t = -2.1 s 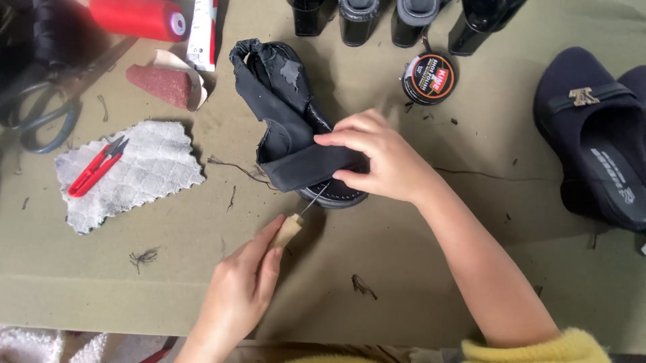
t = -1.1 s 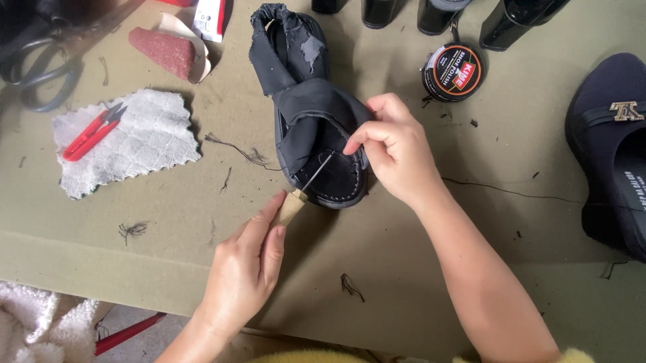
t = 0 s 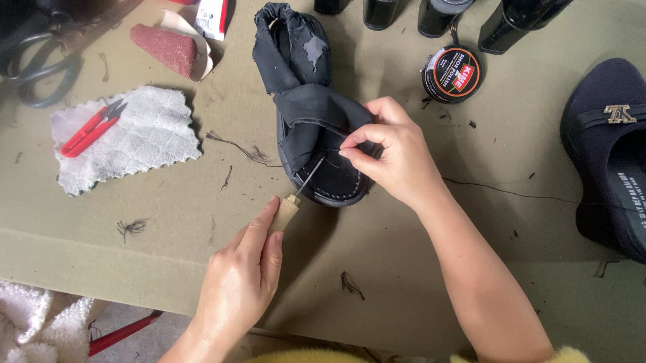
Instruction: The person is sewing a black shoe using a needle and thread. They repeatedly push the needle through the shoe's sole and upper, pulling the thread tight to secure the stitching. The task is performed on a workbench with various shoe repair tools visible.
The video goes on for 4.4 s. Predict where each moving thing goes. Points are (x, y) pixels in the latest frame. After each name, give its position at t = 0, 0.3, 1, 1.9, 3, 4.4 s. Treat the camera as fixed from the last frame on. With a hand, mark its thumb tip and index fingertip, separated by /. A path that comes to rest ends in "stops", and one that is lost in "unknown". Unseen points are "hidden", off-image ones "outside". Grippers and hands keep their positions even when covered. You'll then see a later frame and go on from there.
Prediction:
wooden-handled sewing awl: (292, 203) (300, 203) (310, 201) (311, 192) (316, 135) (332, 154)
left hand: (276, 238)/(273, 201) (285, 240)/(282, 200) (295, 232)/(294, 197) (287, 219)/(298, 187) (312, 145)/(319, 118) (329, 161)/(325, 146)
right hand: (345, 151)/(345, 148) (349, 146)/(349, 145) (358, 139)/(350, 149) (359, 138)/(350, 147) (381, 182)/(389, 169) (375, 178)/(374, 169)

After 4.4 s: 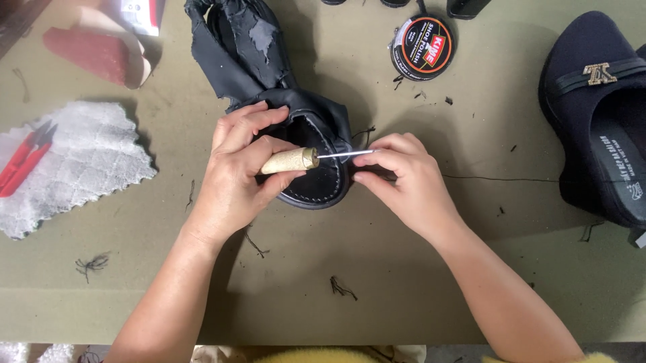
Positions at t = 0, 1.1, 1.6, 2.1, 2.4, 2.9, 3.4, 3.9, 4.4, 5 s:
worn black sandal: (281, 103) (289, 105) (292, 106) (299, 104) (298, 103) (298, 107) (301, 110) (302, 110) (301, 104) (296, 108)
wooden-handled sewing awl: (306, 158) (313, 165) (310, 165) (318, 166) (318, 168) (317, 169) (318, 169) (319, 168) (319, 168) (296, 176)
black sewing thread: (474, 178) (472, 173) (473, 174) (469, 171) (465, 169) (418, 169) (467, 177) (474, 179) (475, 176) (443, 175)
left hand: (304, 166)/(298, 151) (306, 179)/(302, 138) (304, 180)/(302, 140) (309, 176)/(308, 138) (309, 179)/(309, 141) (309, 183)/(309, 143) (313, 190)/(311, 145) (312, 190)/(312, 145) (314, 191)/(313, 143) (291, 198)/(294, 142)
right hand: (357, 175)/(354, 166) (384, 168)/(400, 177) (377, 185)/(396, 200) (380, 156)/(404, 181) (385, 149)/(410, 177) (439, 134)/(443, 140) (372, 191)/(370, 176) (379, 183)/(382, 169) (381, 190)/(374, 187) (373, 203)/(370, 209)

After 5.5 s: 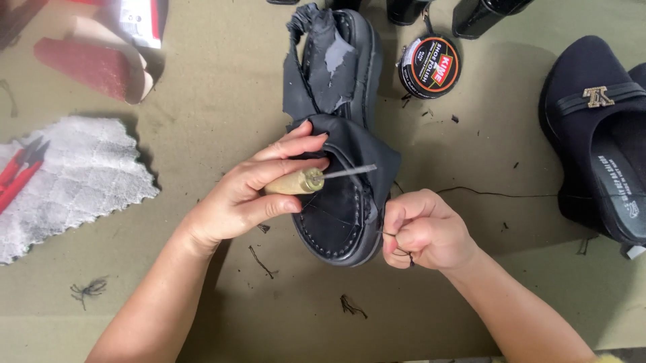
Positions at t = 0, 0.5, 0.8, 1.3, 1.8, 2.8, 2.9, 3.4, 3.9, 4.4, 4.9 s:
worn black sandal: (338, 136) (313, 136) (301, 130) (332, 121) (332, 133) (321, 143) (323, 143) (331, 144) (336, 139) (340, 136) (340, 135)
wooden-handled sewing awl: (309, 180) (257, 141) (239, 125) (259, 135) (258, 137) (260, 152) (260, 154) (264, 155) (272, 148) stops
black sewing thread: (454, 189) (440, 193) (340, 233) (433, 207) (443, 209) (372, 257) (393, 290) (466, 263) (426, 305) (342, 218) (351, 201)
left hand: (300, 205)/(322, 161) (253, 175)/(283, 146) (233, 161)/(270, 137) (271, 162)/(290, 142) (273, 163)/(287, 170) (269, 180)/(252, 195) (267, 181)/(253, 197) (272, 181)/(254, 196) (282, 175)/(296, 174) stops
right hand: (402, 243)/(396, 250) (357, 236)/(347, 245) (339, 225)/(327, 234) (354, 217)/(314, 227) (356, 238)/(357, 230) (419, 190)/(387, 195) (573, 196)/(507, 233) (467, 212)/(470, 235) (311, 226)/(311, 222) (346, 219)/(341, 225) (371, 217)/(358, 229)

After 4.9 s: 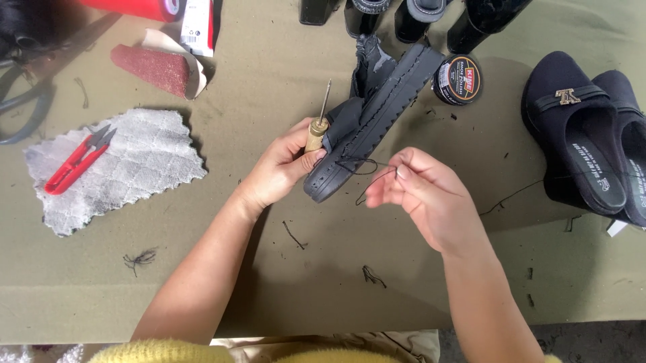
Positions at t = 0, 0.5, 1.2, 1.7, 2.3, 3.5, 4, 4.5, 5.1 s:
worn black sandal: (371, 118) (380, 118) (369, 111) (378, 106) (370, 108) (328, 119) (327, 121) (318, 120) (315, 125)
wooden-handled sewing awl: (318, 127) (320, 147) (336, 174) (274, 134) (288, 134) (306, 177) (288, 132) (278, 118) (275, 124)
black sewing thread: (378, 175) (457, 246) (457, 246) (465, 237) (463, 237) (483, 208) (490, 206) (481, 188) (478, 199)
left hand: (324, 150)/(334, 151) (333, 160)/(343, 149) (354, 179)/(346, 182) (316, 161)/(309, 175) (310, 176)/(310, 174) (335, 197)/(335, 204) (309, 175)/(309, 180) (297, 154)/(298, 164) (295, 161)/(298, 168)
right hand: (403, 174)/(392, 185) (323, 228)/(399, 129) (361, 202)/(432, 128) (377, 189)/(422, 135) (371, 189)/(413, 134) (376, 174)/(376, 141) (378, 179)/(374, 151) outside/(645, 171) outside

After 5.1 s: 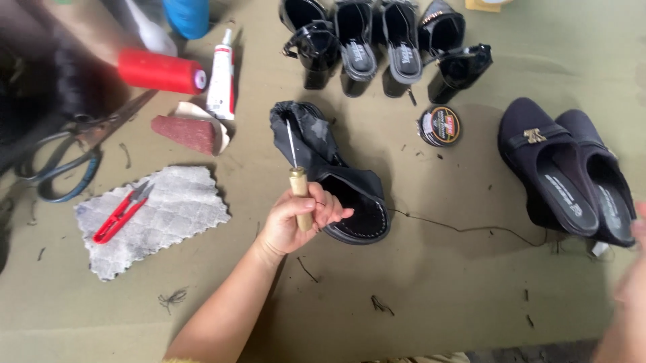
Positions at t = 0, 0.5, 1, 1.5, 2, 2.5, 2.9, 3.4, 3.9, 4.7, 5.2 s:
worn black sandal: (330, 175) (333, 175) (335, 176) (333, 175) (335, 173) (340, 176) (341, 173) (337, 172) (336, 157) (323, 182) (323, 182)
wooden-handled sewing awl: (298, 176) (302, 177) (295, 175) (297, 176) (300, 174) (303, 175) (287, 168) (259, 157) (261, 164) (255, 161) (252, 156)
black sewing thread: (469, 229) (464, 229) (458, 230) (459, 230) (469, 230) (471, 231) (473, 228) (476, 232) (470, 231) (427, 191) (461, 186)
left hand: (315, 205)/(317, 211) (316, 205)/(322, 210) (308, 203)/(312, 207) (312, 205)/(310, 208) (316, 204)/(312, 206) (314, 203)/(318, 207) (303, 192)/(306, 194) (277, 169)/(279, 173) (278, 177)/(284, 181) (276, 183)/(274, 189) (271, 178)/(268, 186)
right hand: (636, 224)/(637, 206) (373, 182)/(373, 156) (354, 194)/(353, 162) (359, 190)/(355, 164) (365, 191)/(358, 167) (368, 192)/(369, 156) (383, 175)/(394, 143) (389, 191)/(385, 159) (358, 213)/(402, 153) (453, 193)/(450, 203) (593, 162)/(577, 178)

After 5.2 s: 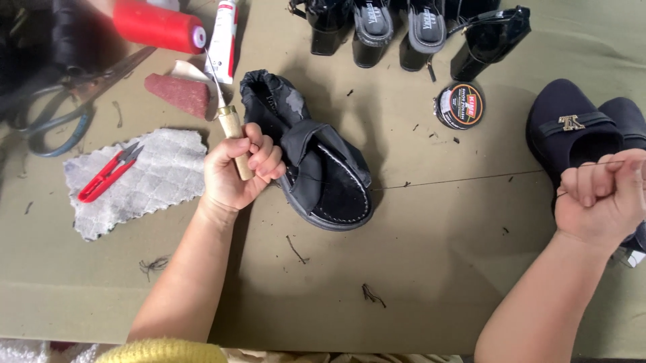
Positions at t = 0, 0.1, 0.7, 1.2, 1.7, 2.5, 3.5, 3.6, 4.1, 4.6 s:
worn black sandal: (311, 153) (311, 153) (311, 153) (313, 151) (322, 140) (323, 136) (325, 138) (326, 138) (328, 136) (314, 143)
wooden-handled sewing awl: (229, 117) (228, 116) (228, 118) (228, 169) (317, 208) (338, 196) (345, 204) (358, 195) (345, 196) (335, 203)
black sewing thread: (474, 178) (470, 176) (455, 163) (480, 142) stops
left hand: (250, 144)/(246, 153) (249, 144)/(246, 151) (251, 145)/(251, 153) (252, 182)/(228, 156) (310, 217)/(296, 212) (333, 201)/(296, 219) (342, 215)/(311, 228) (334, 181)/(326, 212) (292, 177)/(313, 216) (329, 207)/(284, 222)
right hand: (637, 155)/(614, 173) (636, 150)/(613, 168) (566, 145)/(613, 118) (352, 231)/(362, 170) (359, 217)/(364, 172) (360, 223)/(364, 170) (361, 224)/(368, 173) (361, 222)/(366, 171) (355, 231)/(367, 161) (342, 237)/(356, 170)

